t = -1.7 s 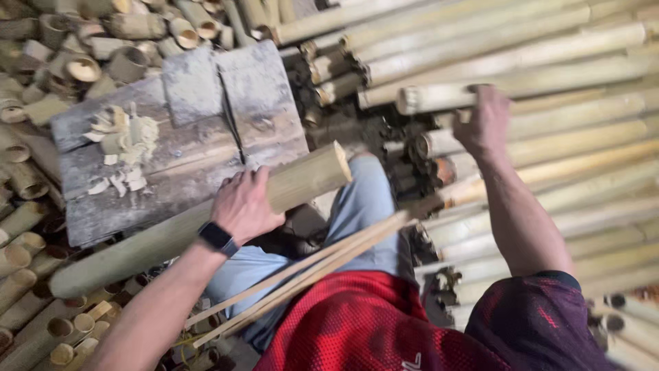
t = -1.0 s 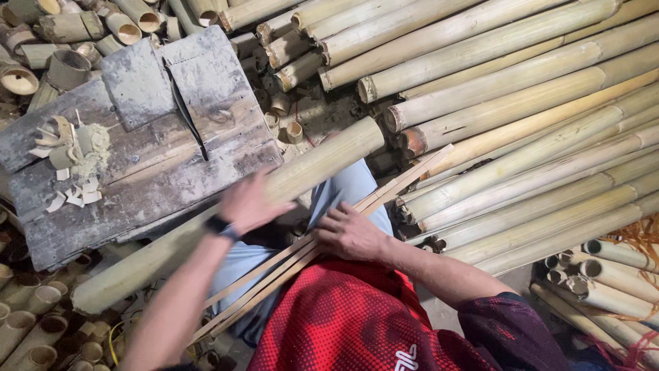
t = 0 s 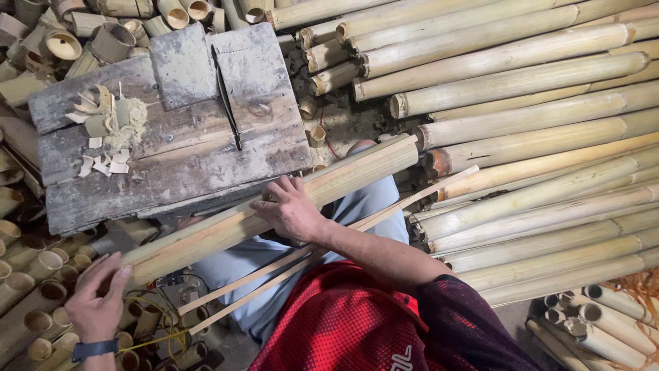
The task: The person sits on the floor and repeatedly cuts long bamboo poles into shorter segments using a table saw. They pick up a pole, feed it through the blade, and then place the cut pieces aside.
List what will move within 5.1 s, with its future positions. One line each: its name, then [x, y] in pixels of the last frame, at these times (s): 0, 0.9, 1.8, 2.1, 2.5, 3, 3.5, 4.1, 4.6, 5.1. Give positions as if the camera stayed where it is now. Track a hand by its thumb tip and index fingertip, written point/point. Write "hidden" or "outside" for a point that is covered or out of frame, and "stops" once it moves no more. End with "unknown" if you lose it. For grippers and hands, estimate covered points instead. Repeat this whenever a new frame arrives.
short greenish bamboo tube: [263, 214] [269, 215] [362, 128] [361, 126] [364, 118] [364, 119] [362, 117] [364, 115] [365, 112] [384, 136]
thin flat bamboo measuring strip: [270, 201] [251, 216] [186, 177] [186, 174] [310, 112] [182, 171] [178, 174] hidden hidden hidden
left hand: [126, 269]/[117, 261] [139, 253]/[132, 248] [315, 159]/[300, 126] [318, 156]/[303, 121] [316, 149]/[300, 110] [314, 151]/[291, 116] [314, 150]/[289, 117] [314, 148]/[292, 115] [318, 146]/[290, 110] [329, 154]/[308, 149]
right hand: [262, 218]/[253, 206] [311, 202]/[293, 176] [385, 153]/[377, 107] [385, 152]/[379, 106] [382, 134]/[382, 97] [386, 137]/[387, 95] [379, 138]/[388, 100] [378, 135]/[385, 97] [377, 134]/[382, 98] [399, 161]/[406, 129]

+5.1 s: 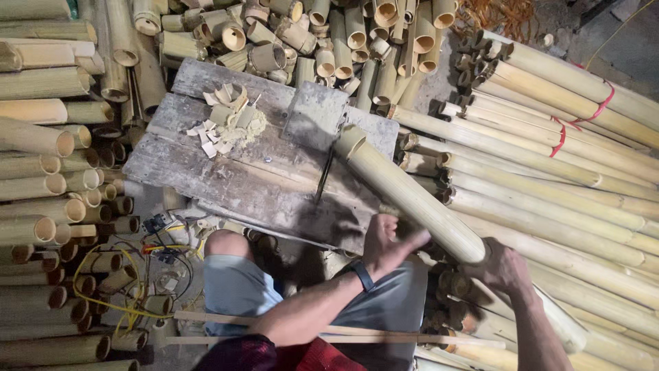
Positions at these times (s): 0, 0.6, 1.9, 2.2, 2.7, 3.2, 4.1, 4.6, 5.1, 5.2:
short greenish bamboo tube: [458, 239] [522, 330] [340, 181] outside hidden hidden hidden hidden hidden hidden
thin flat bamboo measuring strip: hidden [503, 292] [428, 238] [468, 238] [572, 340] [503, 344] [498, 286] [439, 274] [407, 243] [390, 247]
long tan bamboo pole: [591, 333] [591, 333] [591, 333] [591, 333] [591, 333] [591, 333] [614, 358] outside [531, 314] [522, 310]
left hand: [419, 233]/[398, 216] [417, 225]/[410, 206] [351, 253]/[352, 238] [373, 32]/outside [433, 295]/[436, 278] [428, 340]/[430, 326] [396, 362]/[402, 348] [460, 336]/[463, 305] [277, 207]/[288, 183] [257, 206]/[269, 179]
right hand: [463, 269]/[480, 244] [525, 357]/[557, 325] [422, 222]/[414, 228] [463, 239]/[451, 243] [567, 338]/[551, 335] [488, 326]/[486, 337] [472, 281]/[476, 283] [507, 282]/[521, 265] [434, 271]/[448, 253] [417, 265]/[425, 247]

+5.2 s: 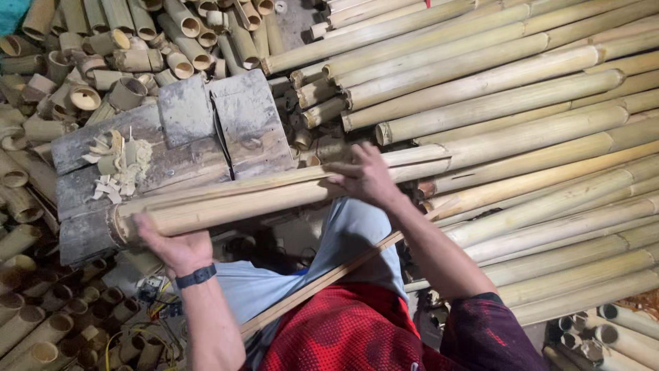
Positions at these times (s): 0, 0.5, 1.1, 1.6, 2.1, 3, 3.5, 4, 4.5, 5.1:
thin flat bamboo measuring strip: [293, 182] [290, 193] [172, 231] [191, 230] [184, 222] outside outside [3, 194] outside outside
long tan bamboo pole: [432, 160] [425, 166] [369, 182] [363, 192] [357, 195] [253, 184] [247, 177] [244, 175] [243, 171] [244, 167]
left hand: [139, 221]/[150, 194] [131, 227]/[140, 213] [131, 238]/[144, 226] [241, 228]/[217, 208] [275, 215]/[269, 187] [204, 226]/[182, 191] [198, 220]/[175, 182] [196, 216]/[172, 181] [195, 212]/[174, 175] [193, 201]/[165, 175]
right hand: [327, 182]/[324, 163] [311, 194]/[304, 180] [375, 195]/[365, 164] [387, 203]/[380, 168] [370, 213]/[361, 172] [343, 169]/[331, 129] [339, 167]/[332, 133] [334, 159]/[325, 126] [336, 160]/[322, 122] [330, 155]/[329, 119]

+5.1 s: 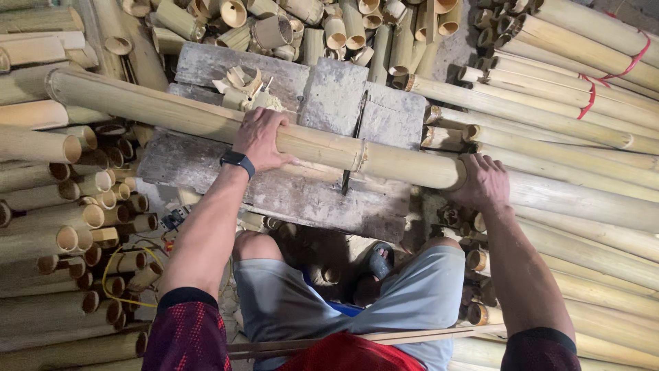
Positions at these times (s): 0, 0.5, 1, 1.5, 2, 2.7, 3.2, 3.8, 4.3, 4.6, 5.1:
thin flat bamboo measuring strip: [206, 111] [227, 101] [257, 110] [257, 110] [257, 110] [257, 110] [330, 153] [319, 265] outside [432, 302] [479, 327]
long tan bamboo pole: [358, 157] [360, 155] [358, 157] [356, 157] [355, 157] [354, 156] [213, 122] [231, 173] [329, 247] [329, 242] [334, 241]
whitish bamboo pole section: hidden hidden hidden hidden hidden hidden [515, 184] [577, 245] [605, 295] stops
left hand: [295, 161]/[285, 123] [304, 150]/[284, 121] [304, 140]/[280, 124] [303, 136]/[282, 126] [307, 137]/[288, 128] [317, 136]/[295, 121] [296, 178]/[295, 133] [271, 205]/[276, 158] [407, 271]/[420, 227] [416, 277]/[426, 234] [320, 228]/[315, 222]
right hand: [440, 192]/[462, 160] [443, 195]/[460, 157] [443, 199]/[459, 161] [441, 201]/[455, 162] [439, 200]/[457, 162] [434, 193]/[457, 155] [435, 199]/[436, 161] [546, 249]/[573, 224] [472, 264]/[486, 247] [484, 263]/[491, 256] [492, 251]/[497, 249]

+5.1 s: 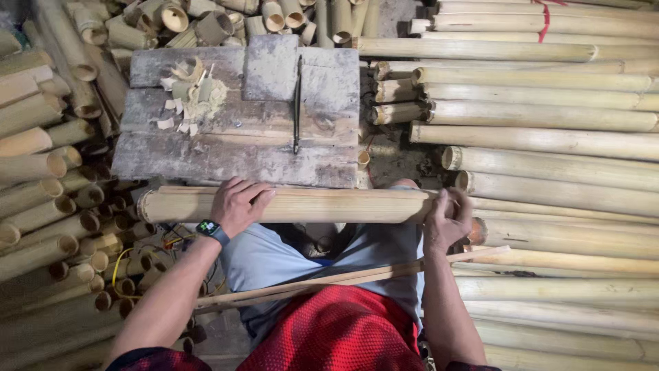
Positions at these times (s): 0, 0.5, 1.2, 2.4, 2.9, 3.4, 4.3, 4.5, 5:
thin flat bamboo measuring strip: [299, 192] [248, 215] [252, 211] [333, 132] [231, 143] [239, 145] hidden hidden hidden
long tan bamboo pole: [288, 205] [306, 209] [313, 204] [422, 165] [428, 161] [435, 157] [431, 147] [432, 144] [436, 146]
left hand: [272, 193]/[268, 190] [279, 204]/[268, 191] [276, 211]/[281, 183] [366, 175]/[361, 136] [368, 173]/[365, 132] [378, 174]/[367, 134] [372, 168]/[357, 130] [375, 166]/[359, 129] [380, 167]/[360, 128]
right hand: [445, 195]/[451, 193] [454, 203]/[462, 211] [447, 196]/[470, 203] [434, 187]/[445, 151] [444, 181]/[449, 147] [458, 180]/[470, 145] [452, 170]/[464, 132] stops

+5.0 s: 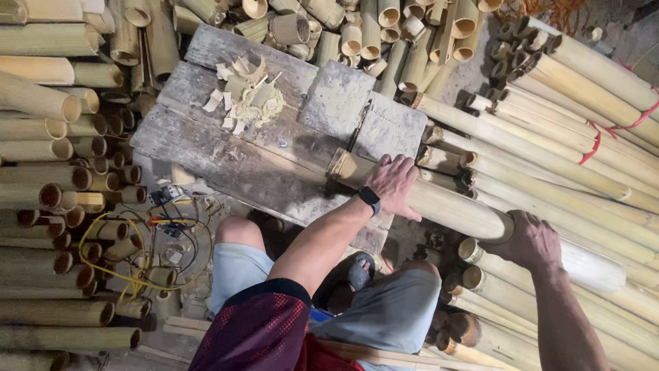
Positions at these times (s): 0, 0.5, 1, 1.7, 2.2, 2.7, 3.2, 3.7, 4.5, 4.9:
thin flat bamboo measuring strip: hidden hidden hidden hidden [388, 247] [437, 172] [509, 216] [559, 257] [501, 290] [512, 296]
long tan bamboo pole: [476, 220] [474, 222] [474, 225] [468, 255] [449, 294] [425, 241] [420, 139] hidden hidden hidden
left hand: [414, 219]/[406, 174] [419, 224]/[404, 176] [427, 218]/[411, 176] [363, 208]/[334, 181] [287, 201]/[289, 191] [431, 348]/[415, 291] [431, 204]/[407, 172] [463, 216]/[465, 194] [460, 281]/[459, 268] [456, 261]/[434, 246]
right hand: [479, 246]/[507, 214] [478, 248]/[504, 220] [475, 251]/[498, 224] [472, 283]/[497, 250] [457, 318]/[475, 281] [427, 290]/[438, 254] [484, 246]/[479, 241] [531, 297]/[516, 299] [500, 296]/[499, 303] [511, 313]/[513, 310]

